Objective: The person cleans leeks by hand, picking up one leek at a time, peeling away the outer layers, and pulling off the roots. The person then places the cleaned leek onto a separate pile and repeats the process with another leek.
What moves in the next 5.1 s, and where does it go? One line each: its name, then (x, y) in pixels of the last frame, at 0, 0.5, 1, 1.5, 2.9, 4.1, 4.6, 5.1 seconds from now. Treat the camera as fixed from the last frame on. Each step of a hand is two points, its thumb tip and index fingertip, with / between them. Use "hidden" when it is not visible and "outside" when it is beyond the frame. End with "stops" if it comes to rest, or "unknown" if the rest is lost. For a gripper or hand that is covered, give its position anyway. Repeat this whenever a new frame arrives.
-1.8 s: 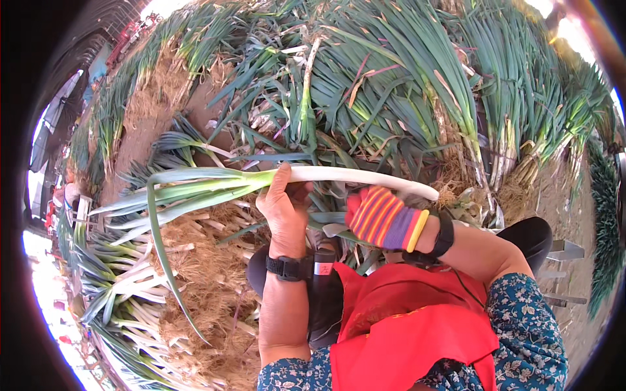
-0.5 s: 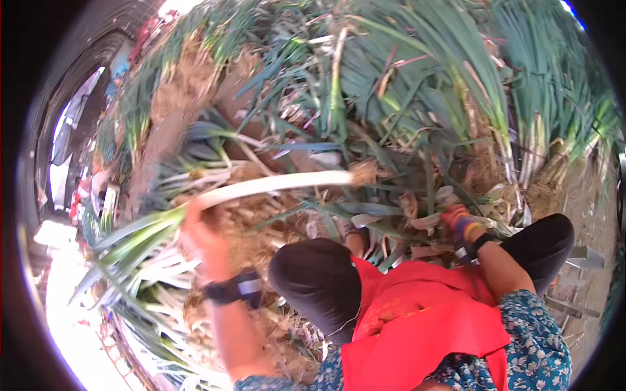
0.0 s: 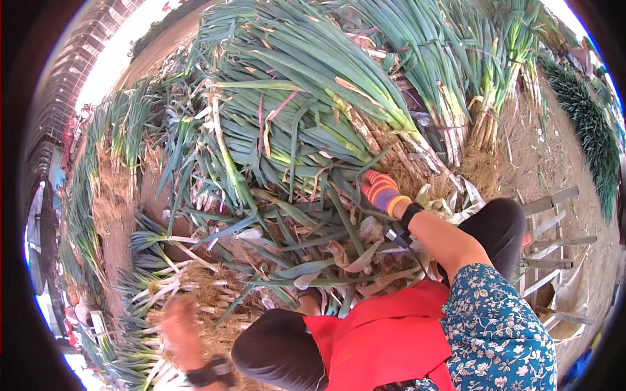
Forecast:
thick leek with broad leaves: (347, 112) (331, 108) (261, 221) (235, 269) (226, 292) (214, 302) (182, 324) (191, 329)
left hand: (189, 305)/(190, 303) (304, 235)/(306, 232) (257, 227)/(263, 222) (217, 259)/(223, 242) (200, 286)/(205, 269) (217, 263)/(228, 275) (183, 283)/(191, 299) (194, 290)/(204, 303)
right hand: (363, 188)/(366, 177) (354, 157)/(362, 148) (329, 271)/(327, 253) (329, 276)/(330, 255) (343, 275)/(331, 245) (292, 298)/(283, 293) (418, 247)/(410, 230) (341, 275)/(330, 260)

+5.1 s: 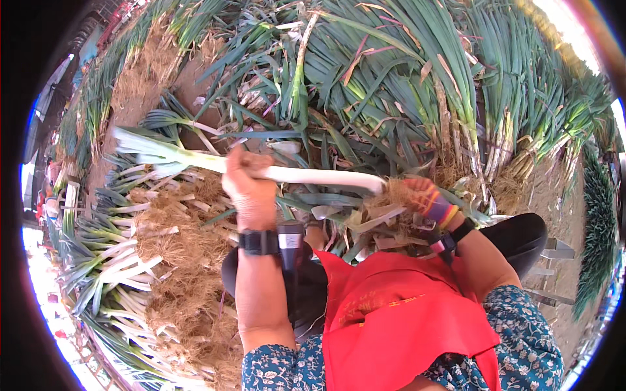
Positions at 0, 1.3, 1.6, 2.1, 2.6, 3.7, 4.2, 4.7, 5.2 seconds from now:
thick leek with broad leaves: (235, 166) hidden hidden hidden hidden (129, 301) stops
long leek with slender pointed leaves: hidden (476, 122) (476, 122) (468, 126) (434, 117) (327, 129) (308, 56) (296, 147) (286, 179)
left hand: (238, 146)/(242, 164) (69, 221)/(63, 217) (330, 139)/(332, 139) (381, 157)/(380, 160) (387, 126)/(380, 117) (314, 133)/(315, 131) (367, 218)/(365, 207) (273, 144)/(283, 145) (242, 155)/(255, 163)
right hand: (391, 200)/(383, 184) (391, 199)/(392, 190) (430, 149)/(434, 140) (455, 148)/(464, 147) (392, 178)/(400, 166) (374, 223)/(377, 204) (356, 175)/(355, 149) (351, 207)/(338, 175) (424, 218)/(417, 206)

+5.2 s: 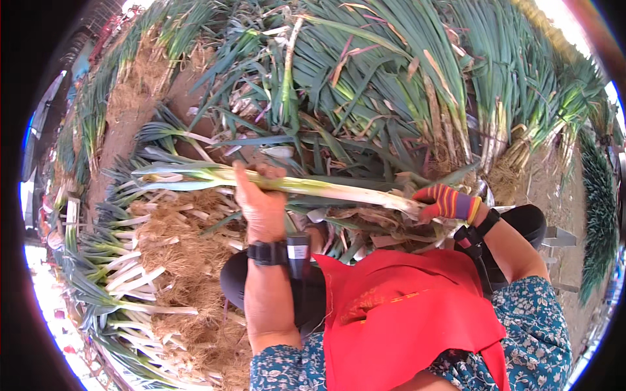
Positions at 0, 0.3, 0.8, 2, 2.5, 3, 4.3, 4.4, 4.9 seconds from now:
long leek with slender pointed leaves: (279, 184) (259, 189) (233, 188) (261, 167) (304, 168) (276, 189) (305, 178) (303, 179) (329, 183)
left hand: (238, 160)/(251, 167) (194, 169)/(208, 175) (187, 173)/(212, 168) (212, 165)/(252, 134) (281, 148)/(303, 132) (233, 163)/(268, 161) (278, 149)/(295, 155) (275, 149)/(297, 155) (284, 150)/(339, 165)
right hand: (421, 216)/(414, 204) (464, 193)/(465, 189) (459, 169)/(463, 152) (399, 164)/(397, 154) (277, 135)/(288, 120) (400, 133)/(409, 108) (368, 206)/(364, 199) (368, 204)/(363, 198) (372, 219)/(365, 218)

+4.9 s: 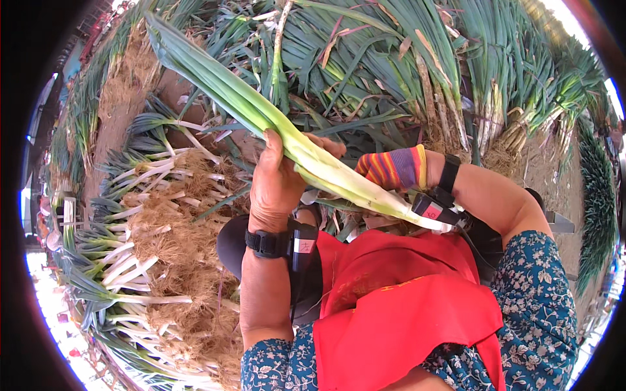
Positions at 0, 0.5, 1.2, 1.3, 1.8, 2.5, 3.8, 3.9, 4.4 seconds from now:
long leek with slender pointed leaves: (303, 153) (297, 154) (278, 154) (280, 151) (225, 163) (216, 144) (220, 165) (218, 163) (207, 188)
left hand: (265, 128)/(322, 141) (279, 128)/(286, 131) (234, 132)/(269, 120) (238, 133)/(277, 119) (182, 148)/(224, 152) (166, 136)/(206, 133) (170, 141)/(214, 153) (183, 142)/(227, 158) (150, 170)/(196, 187)
right hand: (361, 198)/(354, 198) (355, 167)/(364, 163) (307, 201)/(317, 146) (292, 181)/(310, 118) (397, 95)/(398, 98) (346, 206)/(334, 183) (348, 211)/(355, 193) (348, 211)/(354, 201) (389, 181)/(395, 178)

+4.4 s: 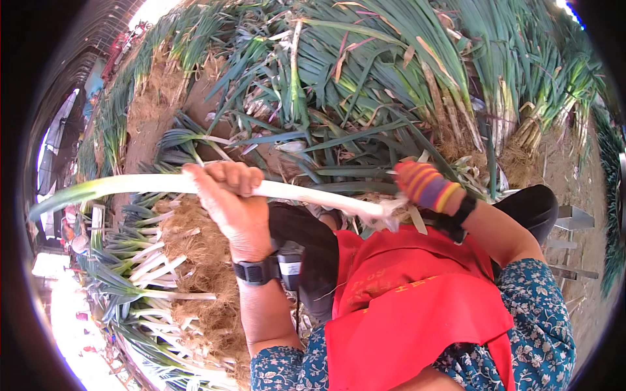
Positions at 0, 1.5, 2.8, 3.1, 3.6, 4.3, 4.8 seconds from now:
long leek with slender pointed leaves: (225, 186) (222, 188) (242, 201) (242, 206) (231, 201) (227, 174) (161, 203)
left hand: (179, 171)/(216, 185) (203, 179)/(214, 182) (206, 190)/(225, 197) (206, 195)/(223, 202) (201, 186)/(221, 196) (204, 158)/(224, 175) (143, 193)/(153, 190)
right hand: (397, 183)/(403, 179) (333, 170)/(324, 143) (354, 253)/(357, 243) (374, 175)/(365, 159) (342, 204)/(339, 193) (368, 239)/(366, 233) (369, 188)/(372, 178)

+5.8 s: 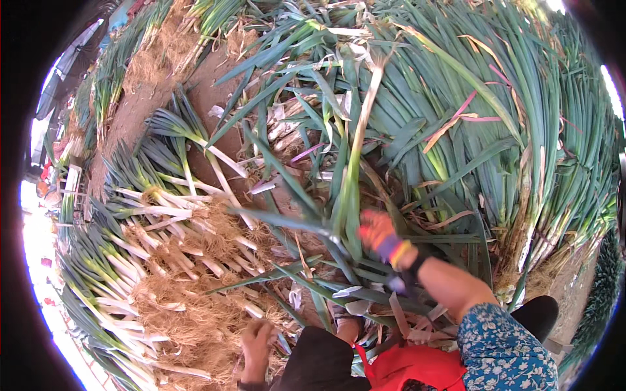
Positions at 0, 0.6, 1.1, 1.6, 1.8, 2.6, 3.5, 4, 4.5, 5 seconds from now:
short leek with ragged leaves: (354, 161) (356, 264) (469, 310) (532, 368) (551, 342) (546, 367) outside outside outside outside
left hand: (269, 325)/(269, 321) (289, 295)/(293, 291) (416, 321)/(400, 287) (553, 376)/(550, 363) (529, 356)/(526, 349) (547, 351)/(544, 343) outside/(519, 384) (504, 384)/(501, 372) (506, 390)/(505, 369) (501, 390)/(494, 382)
right hand: (355, 229)/(356, 220) (387, 233)/(388, 229) (499, 287)/(523, 277) (484, 368)/(494, 346) (505, 349)/(521, 334) (530, 370)/(538, 339) (536, 357)/(530, 353) (487, 363)/(504, 335) outside/(509, 371) outside

